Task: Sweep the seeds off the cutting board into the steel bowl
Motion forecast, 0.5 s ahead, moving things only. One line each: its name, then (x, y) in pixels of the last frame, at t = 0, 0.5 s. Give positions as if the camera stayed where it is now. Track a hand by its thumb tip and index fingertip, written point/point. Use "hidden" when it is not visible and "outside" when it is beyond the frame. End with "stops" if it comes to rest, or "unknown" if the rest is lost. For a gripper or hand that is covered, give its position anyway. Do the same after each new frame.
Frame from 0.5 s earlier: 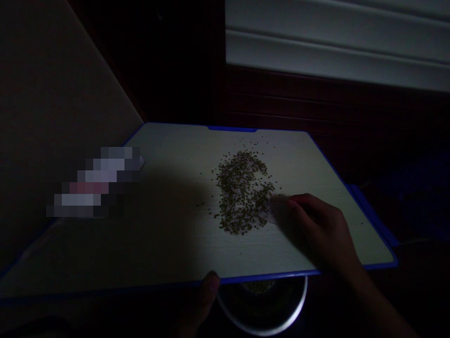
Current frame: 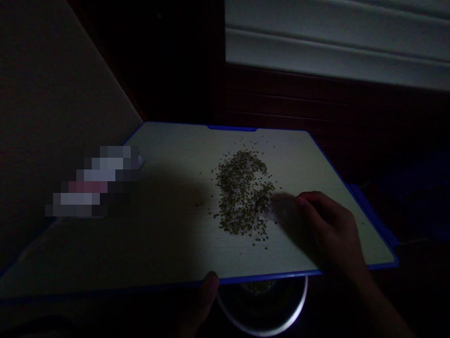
left hand: (214, 273)/(214, 279) (207, 279)/(209, 282)
right hand: (299, 203)/(296, 206) (310, 207)/(306, 209)

